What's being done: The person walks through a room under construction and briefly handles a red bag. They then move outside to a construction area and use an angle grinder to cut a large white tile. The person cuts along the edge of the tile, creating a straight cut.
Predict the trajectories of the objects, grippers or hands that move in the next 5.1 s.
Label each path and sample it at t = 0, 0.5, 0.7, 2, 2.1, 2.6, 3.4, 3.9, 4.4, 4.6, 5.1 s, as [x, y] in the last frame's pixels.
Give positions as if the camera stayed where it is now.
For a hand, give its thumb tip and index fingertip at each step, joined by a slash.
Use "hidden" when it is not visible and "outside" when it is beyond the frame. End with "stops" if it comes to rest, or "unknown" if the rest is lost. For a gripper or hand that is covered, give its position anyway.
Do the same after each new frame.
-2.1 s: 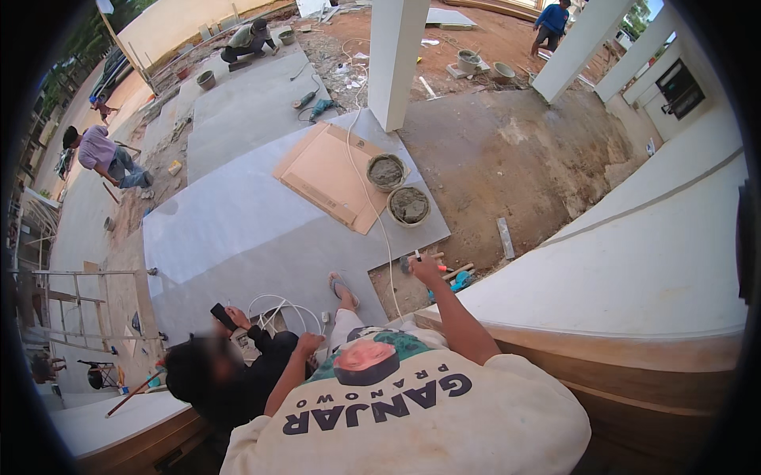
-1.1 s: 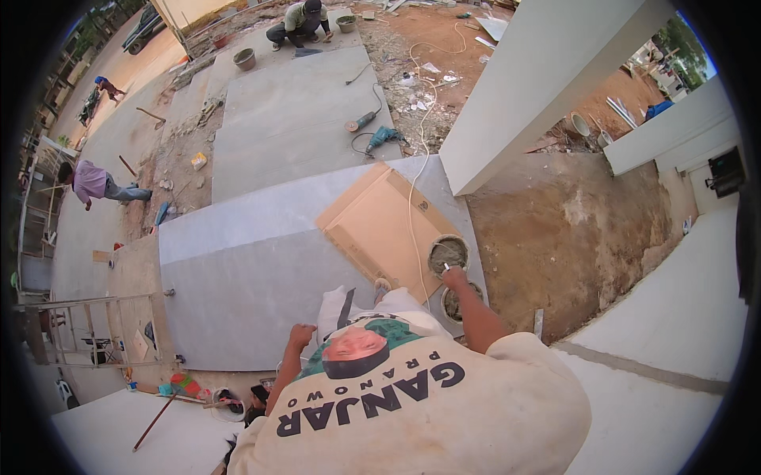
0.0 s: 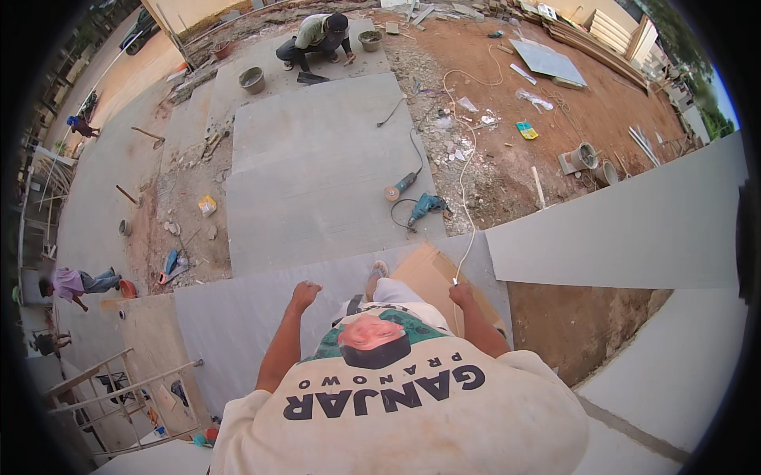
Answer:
black marker pen with a white end: [455, 284] [429, 192] [425, 194] [453, 42] [453, 38] [463, 21] [511, 10] [525, 7] [534, 47] [533, 54] [525, 53]
left hand: [320, 286]/[317, 290] [303, 246]/[300, 251] [303, 212]/[303, 216] [355, 74]/[355, 76] [359, 70]/[359, 71] [400, 28]/[397, 31] [453, 22]/[448, 23] [476, 11]/[476, 11] [493, 22]/[491, 22] [493, 33]/[491, 33] [488, 42]/[484, 39]
right hand: [451, 283]/[455, 286] [426, 217]/[430, 223] [428, 230]/[432, 237] [450, 81]/[449, 86] [451, 74]/[450, 79] [460, 62]/[462, 67] [509, 40]/[510, 42] [519, 40]/[520, 43] [523, 72]/[525, 76] [525, 80]/[526, 84] [524, 84]/[527, 87]

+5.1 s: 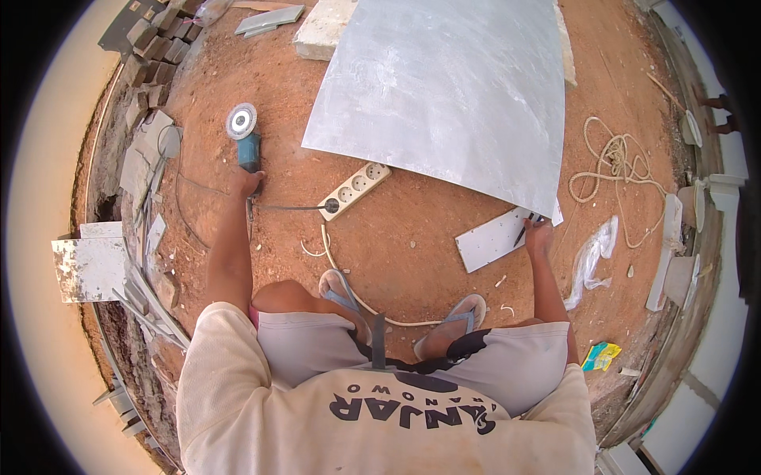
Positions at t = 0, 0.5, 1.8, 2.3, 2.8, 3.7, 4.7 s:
black marker pen with a white end: [523, 230] [536, 220] stops
teal and black angle grinder: [247, 152] [244, 141] [561, 242] [554, 247] [554, 246] [549, 250] [546, 249]
left hand: [261, 172]/[242, 175] [250, 150]/[251, 158] [519, 292]/[526, 262] [515, 298]/[519, 277] [517, 301]/[517, 277] [465, 182]/[494, 148] [464, 167]/[493, 147]
right hand: [525, 220]/[539, 220] [567, 239]/[574, 240] [570, 240]/[558, 232] [560, 246]/[554, 243] [558, 243]/[555, 241] [543, 253]/[550, 249] [540, 254]/[547, 250]

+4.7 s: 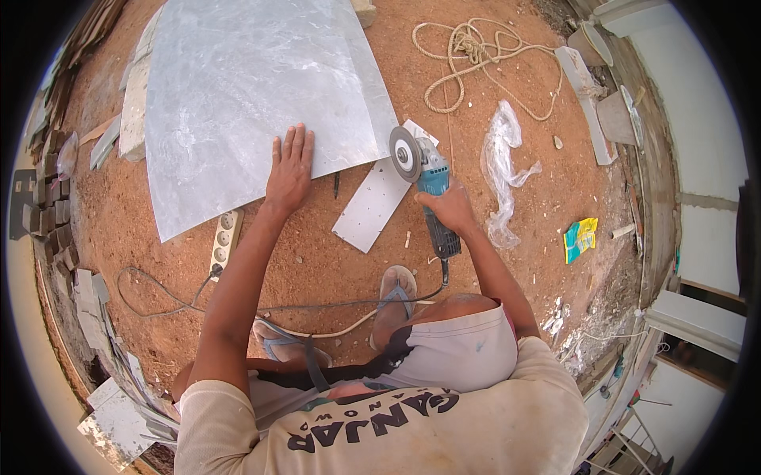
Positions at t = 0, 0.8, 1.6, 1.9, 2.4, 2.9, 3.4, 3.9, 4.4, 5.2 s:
teal and black angle grinder: [433, 184] [432, 180] [429, 169] [427, 164] [423, 156] [422, 149] [419, 141] [417, 131] [417, 128] [414, 120]
right hand: [420, 196]/[432, 186] [418, 192]/[431, 179] [416, 180]/[429, 169] [414, 175]/[427, 163] [412, 167]/[426, 155] [410, 161]/[425, 152] [407, 153]/[423, 144] [404, 143]/[419, 136] [404, 139]/[420, 137] [403, 133]/[418, 128]

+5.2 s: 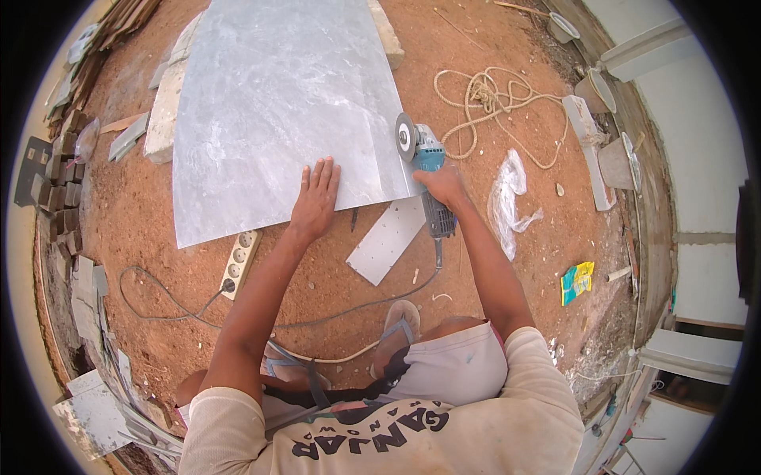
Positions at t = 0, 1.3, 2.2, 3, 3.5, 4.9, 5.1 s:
teal and black angle grinder: [430, 164] [425, 146] [421, 134] [420, 124] [418, 118] [413, 106] [413, 105]
left hand: [323, 201]/[334, 165] [326, 166]/[301, 137] unknown
right hand: [420, 176]/[433, 172] [413, 159]/[433, 160] [408, 145]/[426, 143] [407, 135]/[425, 136] [405, 128]/[424, 129] [401, 116]/[420, 117] [401, 115]/[419, 116]

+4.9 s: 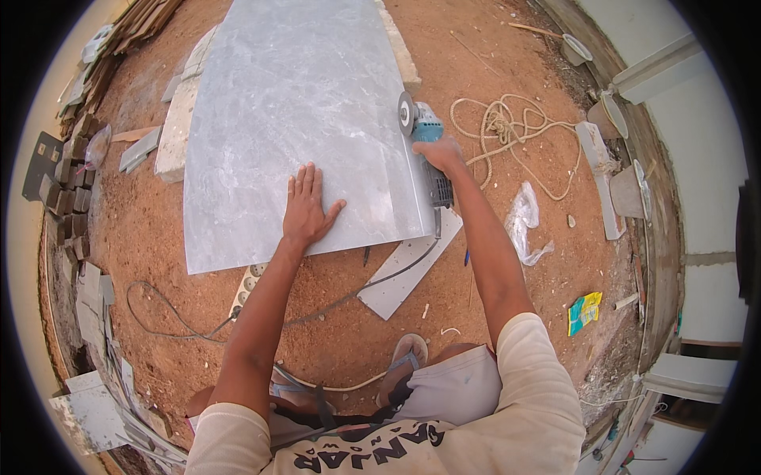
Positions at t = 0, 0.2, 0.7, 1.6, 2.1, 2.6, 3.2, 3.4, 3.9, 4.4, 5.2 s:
teal and black angle grinder: [429, 138] [428, 137] [427, 133] [426, 130] [428, 132] [431, 143] [434, 164] [438, 170] [445, 188] [445, 202] [451, 221]
right hand: [417, 149]/[436, 149] [416, 147]/[434, 148] [415, 144]/[434, 142] [414, 141]/[434, 141] [415, 144]/[435, 143] [420, 156]/[439, 153] [424, 177]/[440, 174] [425, 181]/[442, 180] [432, 201]/[445, 194] [435, 214]/[445, 200] [438, 234]/[449, 226]

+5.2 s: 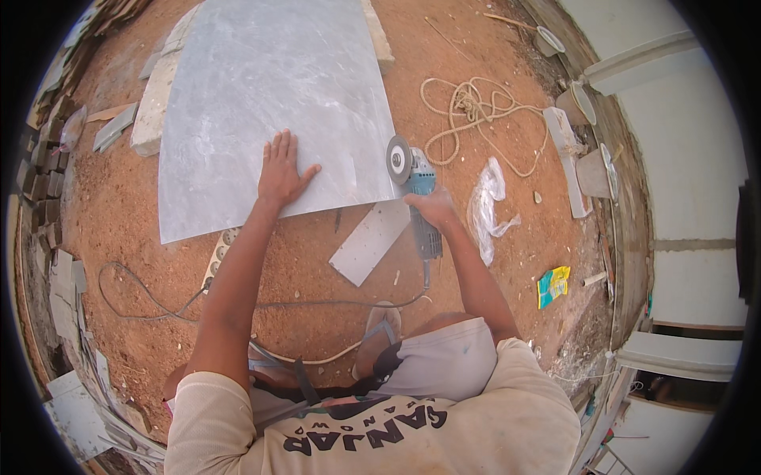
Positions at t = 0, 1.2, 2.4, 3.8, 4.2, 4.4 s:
teal and black angle grinder: [420, 186] [423, 206] [426, 218] [423, 205] [425, 217] [425, 220]
right hand: [408, 199]/[418, 192] [412, 217]/[421, 208] [415, 230]/[422, 221] [412, 215]/[421, 207] [414, 227]/[422, 220] [414, 230]/[422, 220]

